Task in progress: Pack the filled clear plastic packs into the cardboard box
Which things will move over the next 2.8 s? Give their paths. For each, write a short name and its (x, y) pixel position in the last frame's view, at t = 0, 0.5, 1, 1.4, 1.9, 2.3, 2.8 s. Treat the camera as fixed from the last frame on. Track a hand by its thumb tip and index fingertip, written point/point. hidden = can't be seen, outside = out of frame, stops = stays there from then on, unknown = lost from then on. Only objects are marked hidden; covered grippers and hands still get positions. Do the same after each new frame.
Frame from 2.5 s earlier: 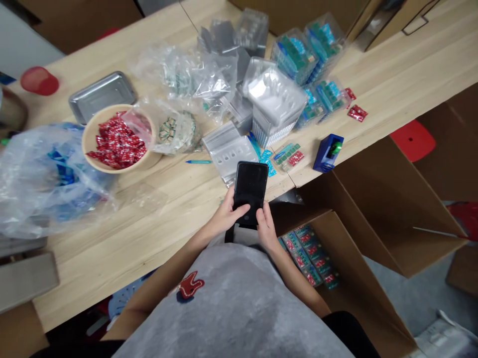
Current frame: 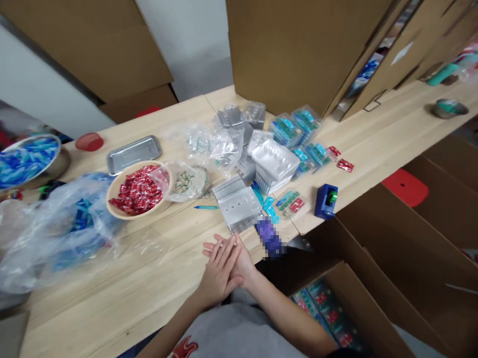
large crumpled clear plastic bag: (208, 145) (208, 145) (208, 145) (208, 145) (211, 135) (207, 127) (139, 161)
left hand: (235, 273)/(237, 244) (179, 257)/(214, 248) (208, 179)/(214, 180) (206, 158)/(205, 161) (200, 137)/(190, 137) (194, 140)/(192, 143) (181, 164)/(183, 157)
right hand: (240, 231)/(215, 234) (184, 287)/(175, 259) (219, 253)/(211, 238) (252, 241)/(245, 234) (247, 217)/(241, 211) (239, 186)/(239, 183) (221, 175)/(218, 174)

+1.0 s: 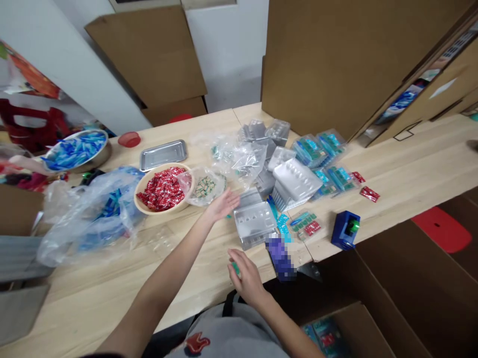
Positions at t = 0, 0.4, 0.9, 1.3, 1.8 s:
large crumpled clear plastic bag: (238, 159) (238, 159) (238, 149) (243, 147) (189, 175)
left hand: (228, 189)/(233, 191) (228, 169)/(226, 171) (226, 149)/(216, 147) (223, 153)/(221, 155) (211, 175)/(213, 169)
right hand: (231, 268)/(226, 251) (265, 261)/(258, 252) (264, 235)/(258, 228) (258, 201)/(257, 198) (245, 190)/(241, 188)

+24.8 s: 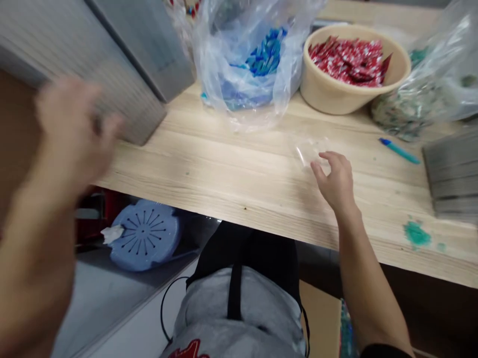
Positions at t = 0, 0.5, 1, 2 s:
clear plastic blister tray: (312, 155) (299, 179) (269, 189) (296, 200)
left hand: (144, 137)/(123, 108) (224, 209)/(234, 198) (259, 195)/(268, 182) (427, 239)/(426, 246)
right hand: (309, 165)/(314, 158) (297, 194)/(294, 190) (297, 220)/(290, 213) (308, 225)/(303, 222)

